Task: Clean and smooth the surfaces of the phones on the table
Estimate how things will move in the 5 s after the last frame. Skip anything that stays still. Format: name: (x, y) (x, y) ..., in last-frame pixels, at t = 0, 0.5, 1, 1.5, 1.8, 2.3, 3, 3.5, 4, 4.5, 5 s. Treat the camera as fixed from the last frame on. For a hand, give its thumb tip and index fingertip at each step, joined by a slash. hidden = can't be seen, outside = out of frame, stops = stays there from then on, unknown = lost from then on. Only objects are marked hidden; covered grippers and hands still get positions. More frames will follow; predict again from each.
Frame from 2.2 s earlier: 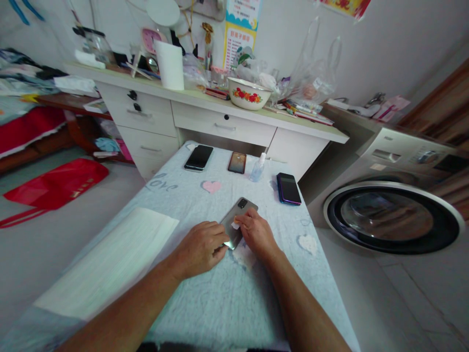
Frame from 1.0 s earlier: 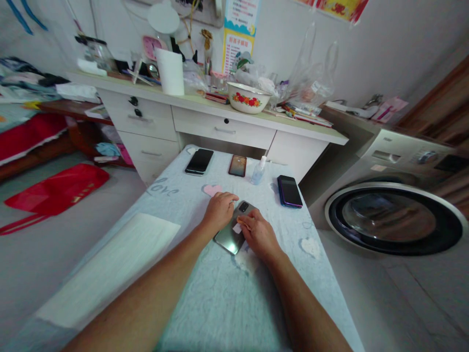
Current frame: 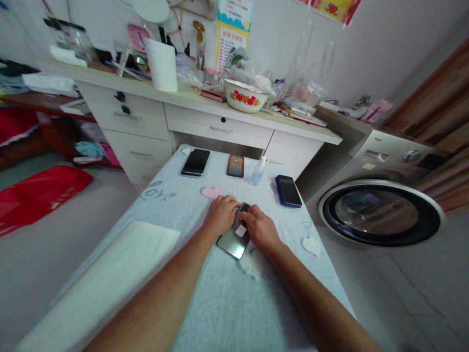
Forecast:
right hand: (245, 220)/(239, 220) (250, 208)/(244, 208) (246, 209)/(240, 209) (246, 211)/(239, 210) (243, 209)/(240, 205) (246, 207)/(243, 205) (240, 212)/(238, 211) (249, 208)/(245, 206) (252, 209)/(248, 209) (245, 209)/(243, 206) (241, 215)/(237, 212)

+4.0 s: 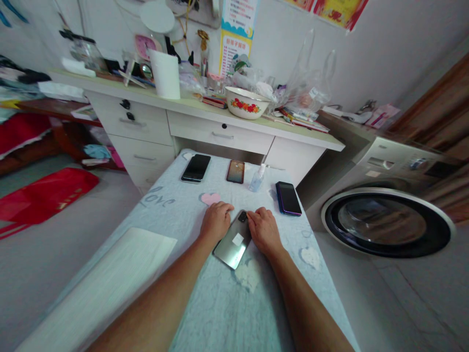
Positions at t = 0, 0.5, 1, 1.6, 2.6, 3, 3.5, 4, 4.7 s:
left hand: (227, 213)/(234, 211) (227, 213)/(234, 211) (227, 212)/(234, 211) (225, 212)/(232, 209) (224, 220)/(230, 221) (224, 230)/(231, 230) stops
right hand: (250, 217)/(247, 217) (243, 217)/(241, 214) (239, 223)/(235, 219) (241, 221)/(237, 215) (250, 223)/(247, 217) (252, 222)/(248, 219) (248, 230)/(244, 230) (252, 223)/(246, 221) (250, 218)/(245, 219)

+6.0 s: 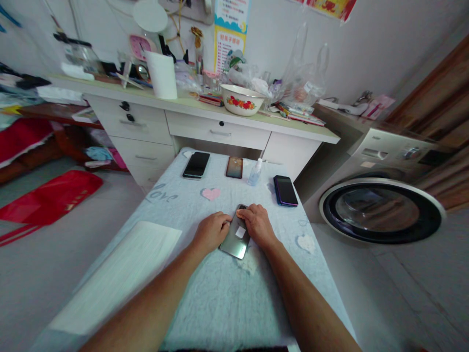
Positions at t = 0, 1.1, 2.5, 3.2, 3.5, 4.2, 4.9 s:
right hand: (242, 215)/(237, 214) (241, 216)/(236, 215) (242, 214)/(236, 212) (244, 207)/(240, 208) (242, 209)/(239, 209) (237, 213)/(233, 214) (240, 206)/(238, 205)

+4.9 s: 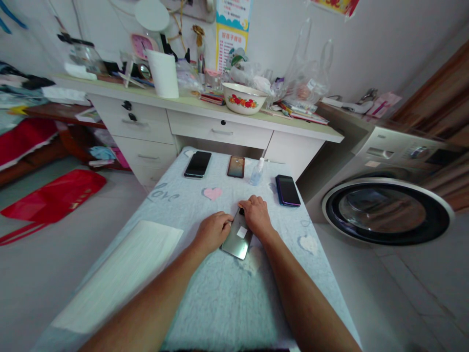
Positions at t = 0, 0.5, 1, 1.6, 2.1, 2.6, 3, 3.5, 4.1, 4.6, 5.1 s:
right hand: (242, 206)/(239, 204) (240, 212)/(237, 214) (238, 217)/(234, 218) (243, 206)/(238, 205) (247, 206)/(243, 208) (249, 208)/(246, 208) (247, 207)/(242, 207) (244, 206)/(243, 207) (247, 207)/(245, 206) (248, 207)/(246, 208) (253, 209)/(251, 211)

